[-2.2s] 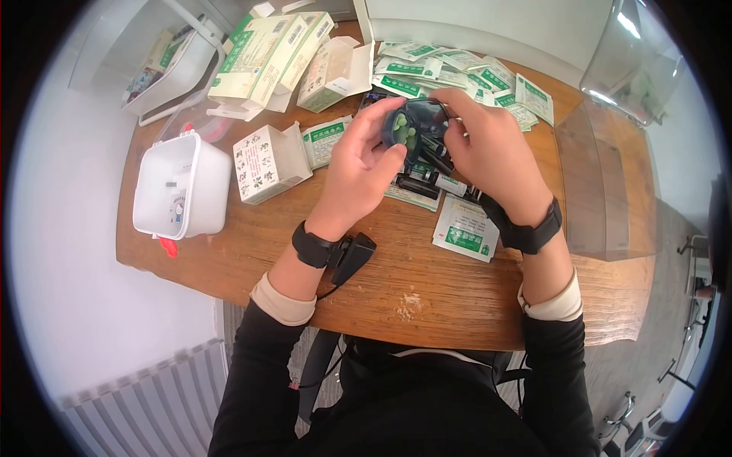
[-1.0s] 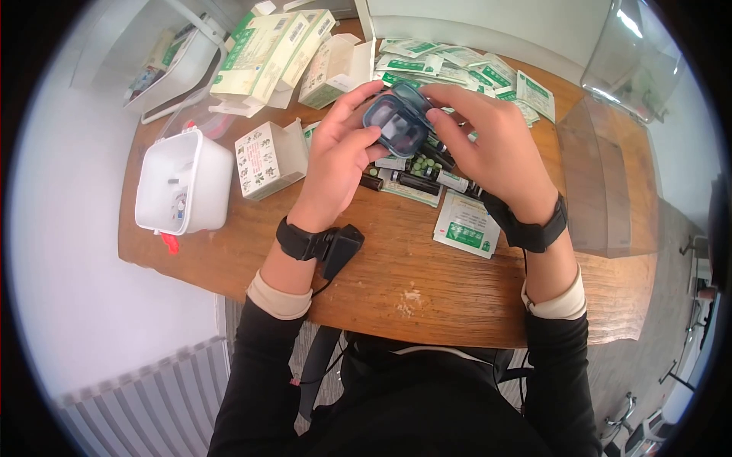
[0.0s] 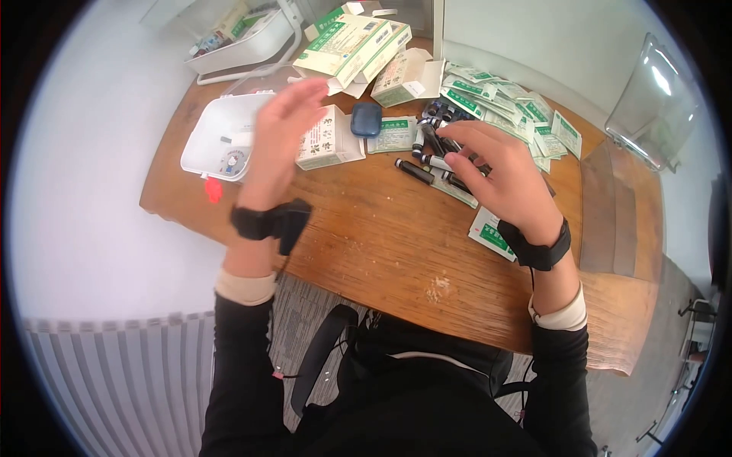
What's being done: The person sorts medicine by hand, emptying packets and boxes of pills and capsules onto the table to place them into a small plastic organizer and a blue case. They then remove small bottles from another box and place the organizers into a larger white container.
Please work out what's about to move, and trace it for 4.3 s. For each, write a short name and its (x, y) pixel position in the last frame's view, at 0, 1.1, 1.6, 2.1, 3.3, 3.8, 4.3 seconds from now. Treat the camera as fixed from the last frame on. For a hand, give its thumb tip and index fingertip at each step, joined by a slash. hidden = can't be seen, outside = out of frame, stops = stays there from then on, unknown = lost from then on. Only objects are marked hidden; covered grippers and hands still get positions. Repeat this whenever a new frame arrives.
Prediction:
clear Hello Kitty pill organizer: (234, 161) (208, 123) (474, 128) (466, 129) (467, 116) stops
bunch of green pills: hidden hidden hidden hidden (452, 119) (460, 119) (478, 148)
left hand: (312, 102)/(321, 82) (203, 122)/(208, 106) (455, 109)/(463, 105) (469, 141)/(446, 107) (451, 139)/(448, 87) (451, 132)/(448, 91) (445, 132)/(455, 103)
right hand: (452, 157)/(447, 135) (463, 152)/(459, 137) (474, 162)/(481, 108) (484, 156)/(483, 127) (516, 129)/(513, 114) (524, 130)/(519, 114) (526, 132)/(520, 114)

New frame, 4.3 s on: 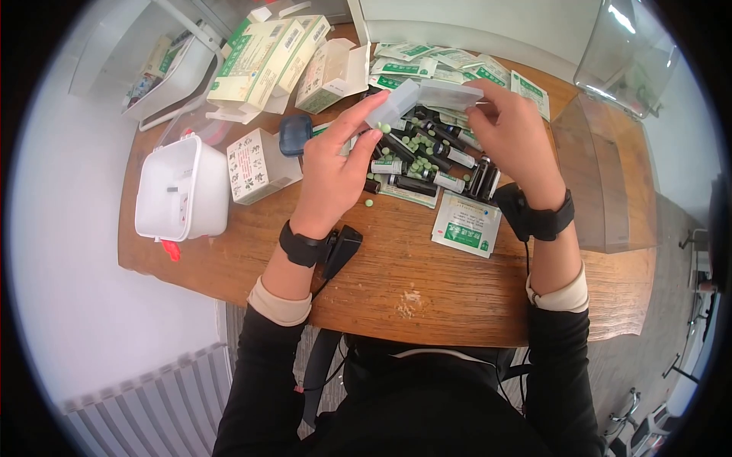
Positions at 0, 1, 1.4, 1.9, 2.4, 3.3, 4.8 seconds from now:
clear Hello Kitty pill organizer: (403, 103) (387, 115) (388, 118) (360, 128) (163, 199) (267, 246) (267, 246)
clear Hello Kitty pill organizer: (184, 213) (184, 213) (184, 213) (184, 213) (184, 213) (184, 213) (327, 151)
left hand: (376, 134)/(380, 97) (363, 121)/(357, 92) (348, 119)/(355, 94) (326, 131)/(316, 104) (143, 191)/(151, 175) (173, 203)/(176, 185) (282, 126)/(293, 118)
right hand: (477, 109)/(465, 88) (415, 127)/(419, 98) (397, 148)/(387, 110) (389, 154)/(393, 73) (390, 157)/(376, 122) (373, 193)/(363, 171) (381, 189)/(373, 101)

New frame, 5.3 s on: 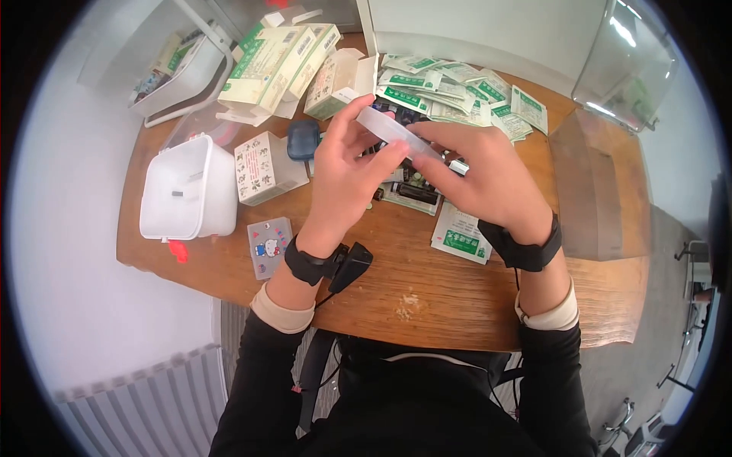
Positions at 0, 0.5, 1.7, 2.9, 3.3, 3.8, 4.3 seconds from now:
clear Hello Kitty pill organizer: (399, 136) (393, 138) (403, 128) (354, 215) stops
clear plastic syringe: (185, 192) (185, 192) (185, 192) (185, 192) (185, 192) (189, 200) (122, 163)
left hand: (406, 148)/(376, 98) (410, 157)/(381, 107) (373, 161)/(393, 111) (175, 194)/(181, 172) (186, 214)/(192, 184) (198, 227)/(193, 209) (156, 182)/(156, 169)
right hand: (421, 162)/(416, 128) (422, 168)/(421, 148) (462, 121)/(458, 106) (347, 218)/(350, 193) (358, 213)/(357, 194) (368, 206)/(368, 191) (375, 187)/(374, 168)

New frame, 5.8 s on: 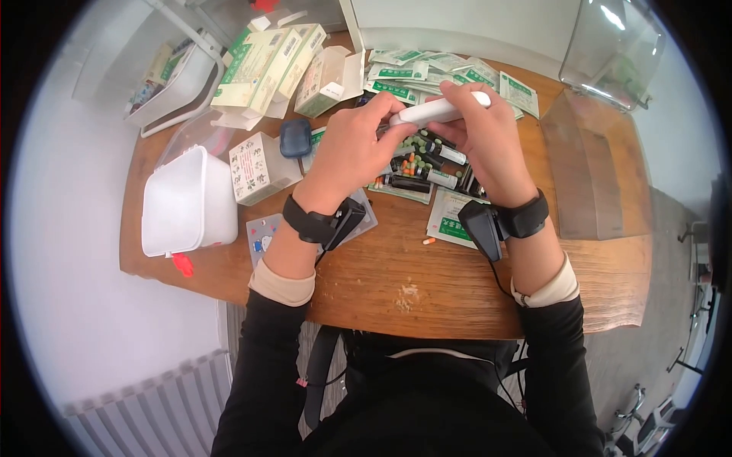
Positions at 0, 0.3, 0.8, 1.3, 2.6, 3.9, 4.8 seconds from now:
white oblong pill case tray: (438, 111) (433, 116) (416, 138) (416, 141) (400, 107) (297, 203) (307, 214)
white oblong pill case cover: (440, 109) (435, 115) (418, 139) (418, 143) (458, 125) (362, 216) (300, 180)
clear plastic syringe: (391, 128) (372, 166) stops
left hand: (413, 127)/(401, 116) (405, 125)/(399, 116) (407, 121)/(409, 129) (407, 125)/(409, 136) (360, 109)/(363, 100) (233, 203)/(230, 184) (204, 211)/(198, 178)
right hand: (446, 82)/(447, 94) (443, 98)/(449, 89) (401, 148)/(410, 118) (400, 150)/(407, 122) (444, 135)/(454, 102) (302, 212)/(313, 181) (351, 162)/(353, 140)

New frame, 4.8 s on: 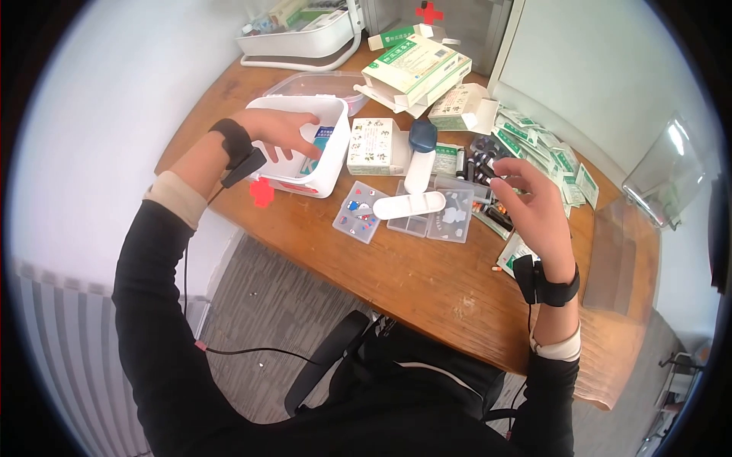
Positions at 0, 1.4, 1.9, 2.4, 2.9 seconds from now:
blue and teal medicine box: (318, 149) (540, 154) (541, 153) (543, 162) (549, 147)
left hand: (315, 156)/(312, 125) (525, 157)/(560, 141) (524, 147)/(558, 141) (531, 150)/(552, 149) (532, 133)/(558, 133)
right hand: (493, 182)/(496, 168) (560, 186)/(564, 174) (556, 186)/(552, 188) (552, 188)/(546, 182) (548, 196)/(552, 182)

